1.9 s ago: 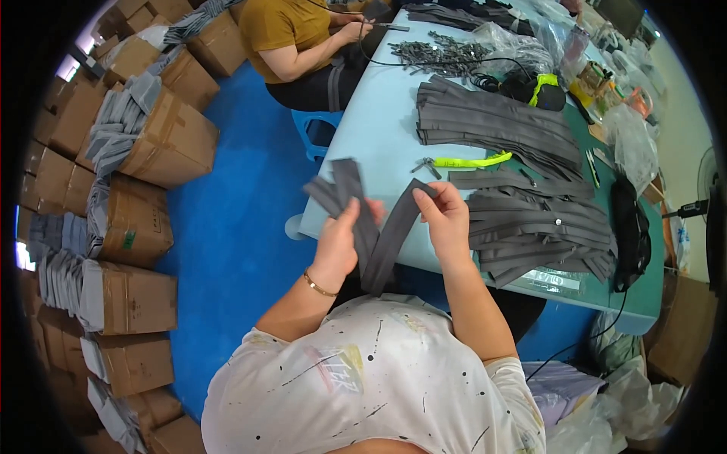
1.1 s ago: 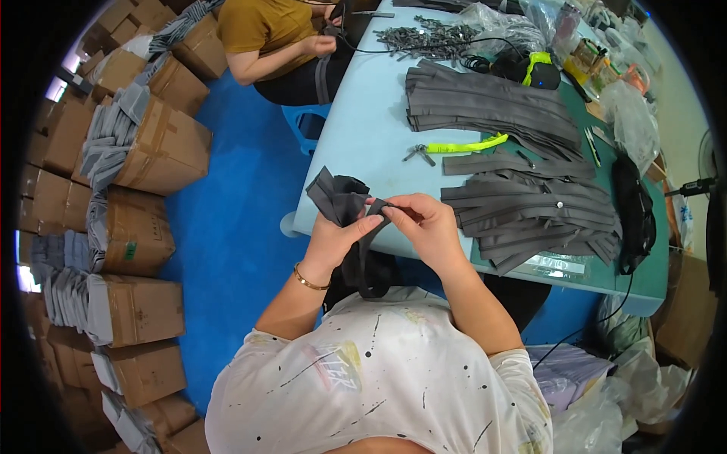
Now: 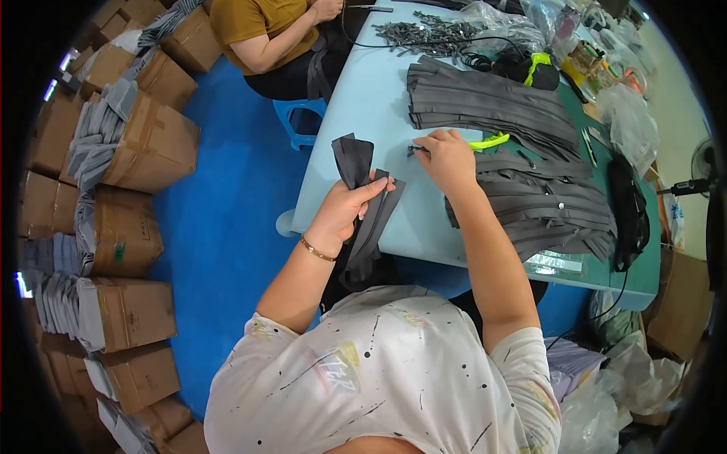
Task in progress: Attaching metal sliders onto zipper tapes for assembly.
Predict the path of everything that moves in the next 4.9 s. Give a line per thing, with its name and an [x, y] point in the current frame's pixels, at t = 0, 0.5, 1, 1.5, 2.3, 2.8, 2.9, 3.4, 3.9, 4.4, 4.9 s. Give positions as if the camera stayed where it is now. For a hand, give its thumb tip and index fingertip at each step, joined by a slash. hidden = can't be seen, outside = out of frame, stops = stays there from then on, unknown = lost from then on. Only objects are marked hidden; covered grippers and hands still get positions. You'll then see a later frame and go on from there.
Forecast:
bunch of gray zipper tapes: [356, 173] [353, 171] [363, 173] [372, 178] [380, 195] [388, 199] [388, 199] [380, 196] [379, 193] [384, 196] [383, 198]
gray zipper tape: [369, 233] [370, 231] [376, 233] [384, 238] [383, 249] [389, 252] [388, 252] [388, 249] stops
metal zipper slider with gray pull: [421, 153] [416, 152] [412, 183] [419, 188] [426, 204] [424, 212] [426, 211] [422, 205] [424, 205] [425, 208] [420, 203]
left hand: [382, 178]/[385, 181] [381, 175]/[384, 179] [393, 181]/[392, 179] [401, 189]/[401, 190] [406, 210]/[405, 206] [414, 217]/[409, 212] [412, 217]/[409, 213] [408, 210]/[406, 209] [408, 208]/[407, 207] [413, 210]/[412, 208] [408, 207]/[407, 202]
right hand: [422, 151]/[419, 142] [416, 148]/[417, 145] [415, 180]/[409, 170] [422, 181]/[417, 177] [431, 214]/[426, 201] [430, 215]/[420, 201] [430, 216]/[420, 202] [427, 208]/[416, 197] [428, 208]/[418, 196] [428, 211]/[418, 200] [425, 206]/[419, 191]

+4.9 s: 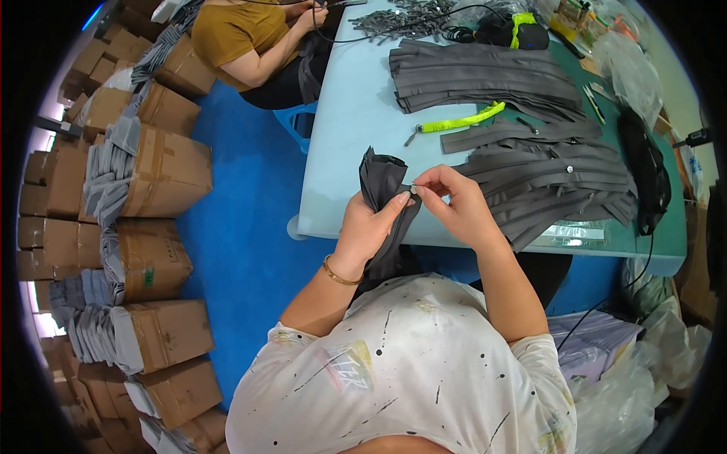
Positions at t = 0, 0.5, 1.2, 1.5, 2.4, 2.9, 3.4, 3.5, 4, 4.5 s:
bunch of gray zipper tapes: [379, 190] [351, 178] [355, 167] [365, 172] [366, 173] [375, 186] [373, 186] [372, 188] [365, 187] [362, 186]
gray zipper tape: [395, 236] [388, 226] [385, 222] [389, 227] [392, 225] [393, 228] [388, 234] stops
metal zipper slider with gray pull: [412, 188] [393, 170] [394, 167] [400, 174] [404, 179] [409, 177] [404, 179] stops
left hand: [405, 194]/[405, 190] [386, 178]/[387, 164] [386, 172]/[389, 162] [391, 177]/[394, 167] [394, 181]/[389, 182] [402, 197]/[396, 199] [394, 190]/[394, 192] [394, 190]/[394, 192] [390, 190]/[389, 188] [389, 186]/[385, 179]
right hand: [423, 191]/[414, 176] [407, 183]/[403, 171] [403, 174]/[402, 168] [406, 179]/[413, 173] [407, 190]/[402, 174] [409, 187]/[404, 170] [406, 187]/[402, 171] stops

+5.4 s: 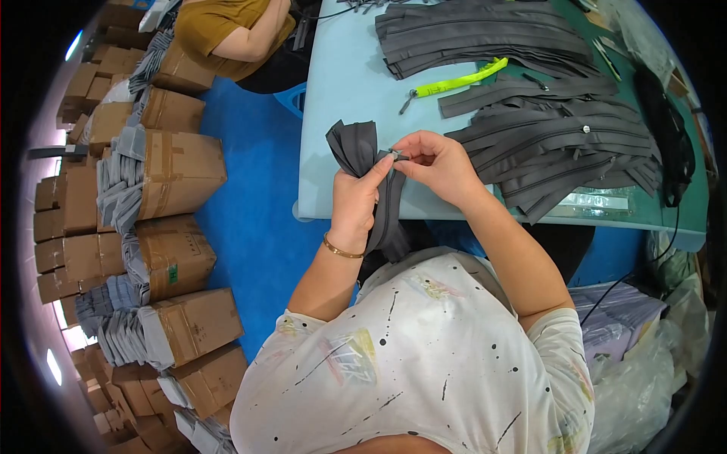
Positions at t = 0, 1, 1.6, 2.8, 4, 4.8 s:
bunch of gray zipper tapes: [356, 158] [363, 164] [361, 159] [348, 160] [361, 168] [378, 176]
gray zipper tape: [387, 212] [391, 215] [394, 213] [386, 216] [395, 217] [394, 227]
metal zipper slider with gray pull: [396, 154] [398, 154] [400, 160] [390, 162] [406, 163] [409, 166]
left hand: [389, 156]/[382, 160] [393, 167]/[388, 170] [394, 160]/[391, 158] [381, 163]/[380, 160] [393, 170]/[393, 168] [399, 185]/[403, 180]
right hand: [400, 166]/[397, 151] [404, 164]/[396, 149] [404, 166]/[409, 147] [395, 169]/[398, 166] [409, 173]/[414, 161] [412, 175]/[409, 160]

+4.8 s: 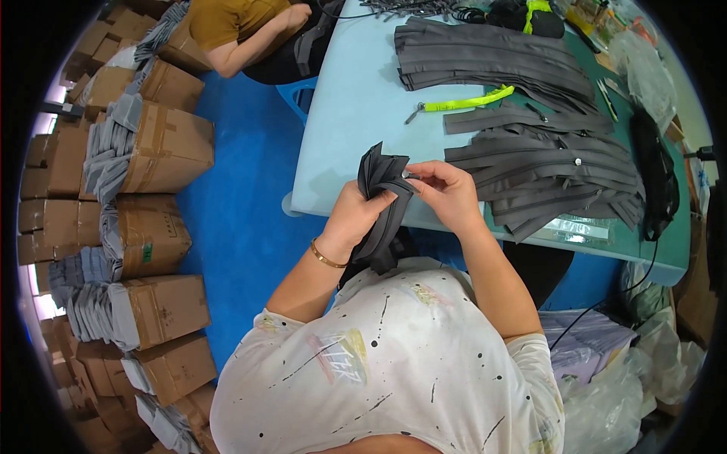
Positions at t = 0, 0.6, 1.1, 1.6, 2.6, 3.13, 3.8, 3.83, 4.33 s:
bunch of gray zipper tapes: [376, 180] [381, 195] [383, 202] [379, 205] [376, 201] [370, 194] [372, 198] [371, 198] [431, 178]
gray zipper tape: [385, 232] [381, 242] [384, 246] [386, 250] [381, 251] [378, 248] [410, 193] [417, 187] [484, 175]
metal zipper slider with gray pull: [408, 175] [407, 181] [403, 189] [403, 185] [403, 190] [400, 190] [444, 156] [452, 149] [555, 127]
left hand: [396, 191]/[400, 187] [390, 200]/[398, 186] [388, 204]/[394, 191] [387, 203]/[392, 189] [389, 206]/[397, 192] [386, 204]/[392, 190] [402, 211]/[400, 194] [403, 212]/[401, 196] [457, 197]/[452, 177]
right hand: [409, 184]/[408, 169] [408, 185]/[407, 173] [405, 193]/[407, 187] [403, 194]/[405, 185] [404, 198]/[407, 189] [400, 198]/[402, 188] [440, 169]/[434, 164] [455, 155]/[448, 151] [560, 134]/[556, 149]

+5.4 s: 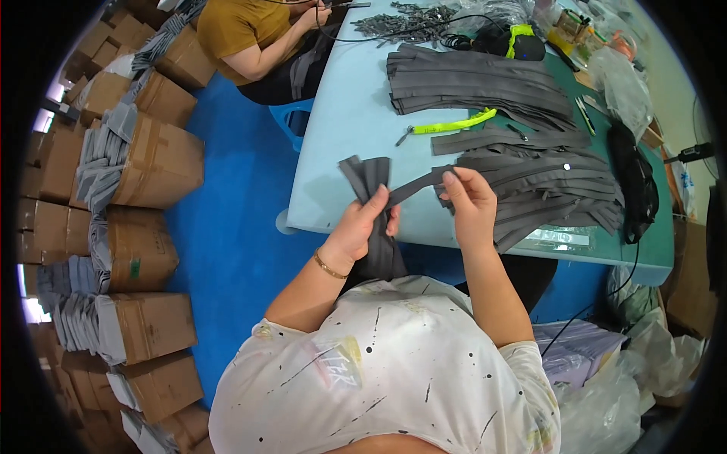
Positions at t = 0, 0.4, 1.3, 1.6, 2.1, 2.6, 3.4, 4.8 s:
bunch of gray zipper tapes: [373, 190] [364, 195] [322, 216] [340, 172] [355, 172] [363, 182] [352, 179] [364, 186]
gray zipper tape: [400, 195] [414, 237] [374, 231] [379, 230] [386, 223] [383, 235] [383, 227] [389, 233]
metal zipper slider with gray pull: [404, 135] [404, 135] [404, 135] [407, 134] [393, 171] [400, 184] [388, 176] [400, 186]
left hand: [384, 189]/[395, 211] [387, 208]/[391, 209] [356, 203]/[357, 196] [363, 172]/[373, 175] [379, 177]/[387, 176] [390, 191]/[389, 185] [381, 184]/[379, 180] [391, 189]/[386, 177]
right hand: [445, 178]/[446, 171] [412, 187]/[401, 187] [385, 182]/[379, 180] [421, 126]/[416, 126] [404, 175]/[403, 170] [410, 186]/[410, 171] [398, 188]/[403, 176] [403, 193]/[403, 173]

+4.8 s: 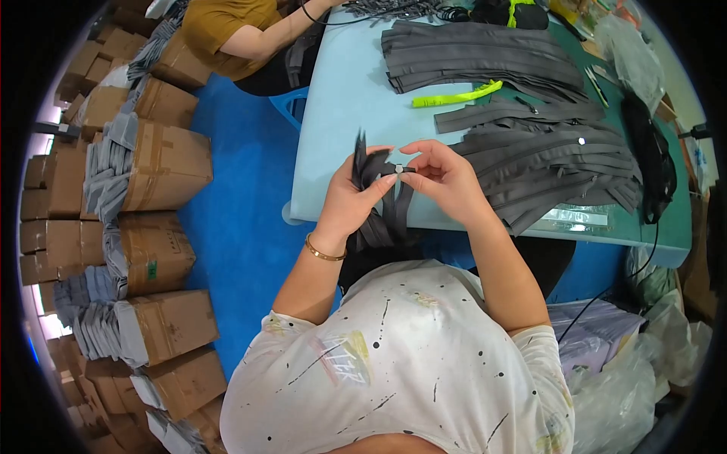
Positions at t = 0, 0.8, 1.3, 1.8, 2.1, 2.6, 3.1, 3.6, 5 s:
bunch of gray zipper tapes: [365, 171] [375, 167] [381, 168] [387, 176] [387, 179] [388, 180] [475, 152] [436, 123] [398, 84]
gray zipper tape: [395, 219] [403, 214] [400, 217] [400, 223] [400, 225] [403, 221] [540, 144] [532, 144] [532, 144]
metal zipper slider with gray pull: [402, 169] [409, 163] [405, 166] [406, 168] [405, 174] [414, 173] [624, 123] hidden hidden
left hand: [393, 172]/[388, 160] [401, 176]/[398, 178] [403, 180]/[403, 179] [404, 182]/[405, 182] [403, 186]/[400, 187] [409, 189]/[403, 178] [500, 171]/[488, 158] [463, 147]/[469, 141] [408, 82]/[416, 102]
right hand: [407, 176]/[405, 155] [412, 171]/[406, 155] [412, 175]/[405, 162] [412, 175]/[408, 164] [409, 182]/[412, 176] [414, 179]/[415, 172] [626, 125]/[624, 120] [556, 112]/[558, 94] [412, 11]/outside

